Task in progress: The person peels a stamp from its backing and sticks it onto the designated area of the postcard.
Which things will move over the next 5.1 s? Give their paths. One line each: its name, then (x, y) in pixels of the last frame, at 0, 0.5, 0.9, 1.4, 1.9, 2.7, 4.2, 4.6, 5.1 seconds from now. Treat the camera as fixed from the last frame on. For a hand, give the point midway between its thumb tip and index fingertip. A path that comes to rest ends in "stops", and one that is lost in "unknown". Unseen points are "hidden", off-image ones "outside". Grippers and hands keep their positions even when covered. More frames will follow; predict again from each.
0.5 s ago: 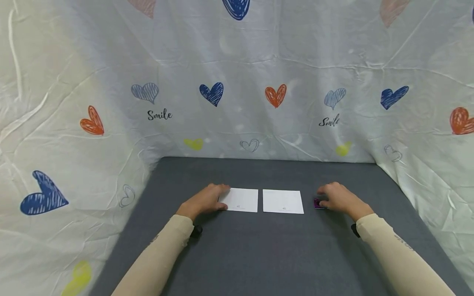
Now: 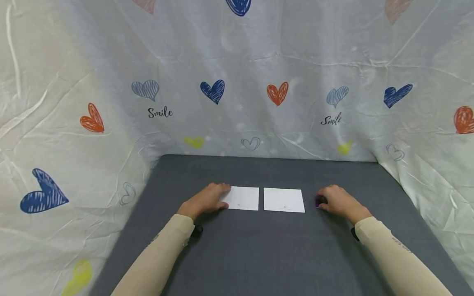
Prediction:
purple stamp: (319, 201) (319, 202) (316, 196) (302, 189) (284, 190) (263, 200) (257, 207) (257, 204) (254, 201)
left hand: (216, 195) (217, 194) (216, 194) (217, 194) (216, 194) (216, 194) (226, 189) (236, 194) (238, 197)
right hand: (302, 202) (303, 197) (299, 191) (286, 185) (270, 186) (249, 195) (242, 202) (243, 200) (240, 197)

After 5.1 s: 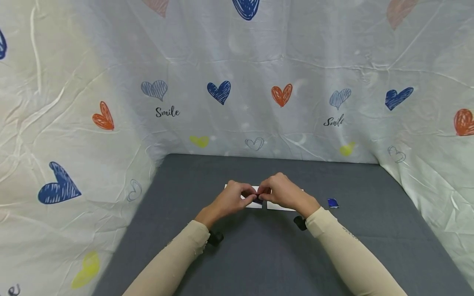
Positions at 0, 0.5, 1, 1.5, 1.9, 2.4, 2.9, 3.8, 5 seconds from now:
purple stamp: (258, 199) (256, 197) (256, 193) (254, 189) stops
right hand: (244, 195) (246, 192) (243, 191) (241, 189) (240, 190) (239, 191) (239, 191) (239, 191) (254, 186)

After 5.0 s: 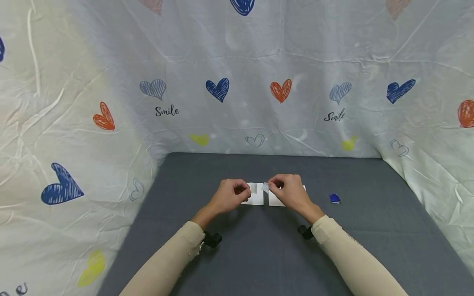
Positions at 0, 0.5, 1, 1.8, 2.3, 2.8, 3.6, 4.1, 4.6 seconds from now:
small white backing paper: (266, 187) (275, 192) (279, 203) (263, 227) (263, 234) stops
right hand: (254, 183) (263, 189) (268, 200) (253, 218) (251, 225) (249, 216) (243, 193) (241, 193) (245, 186)

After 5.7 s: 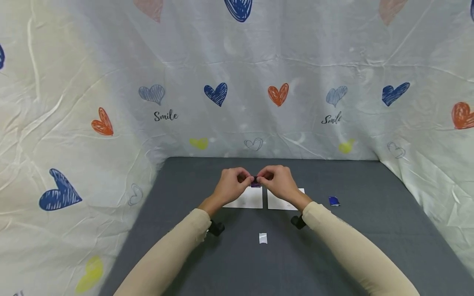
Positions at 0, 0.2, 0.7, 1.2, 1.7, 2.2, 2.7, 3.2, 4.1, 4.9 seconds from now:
purple stamp: (256, 182) (256, 182) (257, 187) (257, 191) stops
left hand: (238, 178) (239, 178) (240, 182) (240, 185) (241, 186) (240, 187) stops
right hand: (243, 178) (243, 177) (244, 181) (244, 185) (245, 187) (246, 188) stops

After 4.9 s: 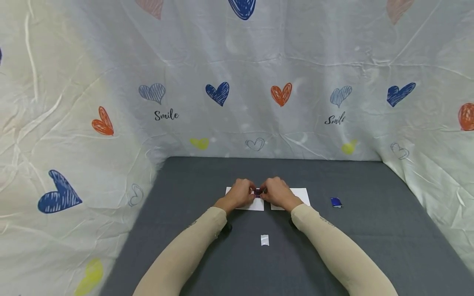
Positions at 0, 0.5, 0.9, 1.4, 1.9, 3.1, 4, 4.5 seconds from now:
left hand: (241, 191) (239, 189) (238, 182) (239, 178) (250, 183) (263, 194) stops
right hand: (246, 192) (248, 189) (254, 182) (265, 179) (280, 175) (317, 181) (319, 191) (317, 195)

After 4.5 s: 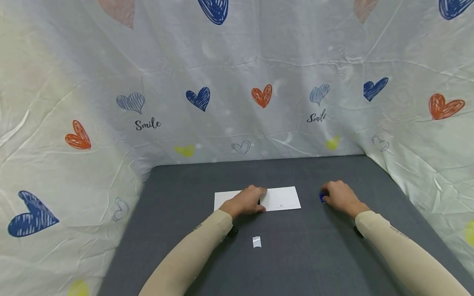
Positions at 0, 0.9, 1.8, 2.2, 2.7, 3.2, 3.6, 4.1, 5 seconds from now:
blue stamp: (324, 197) (324, 198) (323, 195) (318, 191) (313, 190) (306, 188) (298, 190) (291, 193) (280, 200)
right hand: (305, 193) (306, 195) (304, 190) (300, 187) (295, 186) (288, 185) (281, 186) (275, 190) (264, 196)

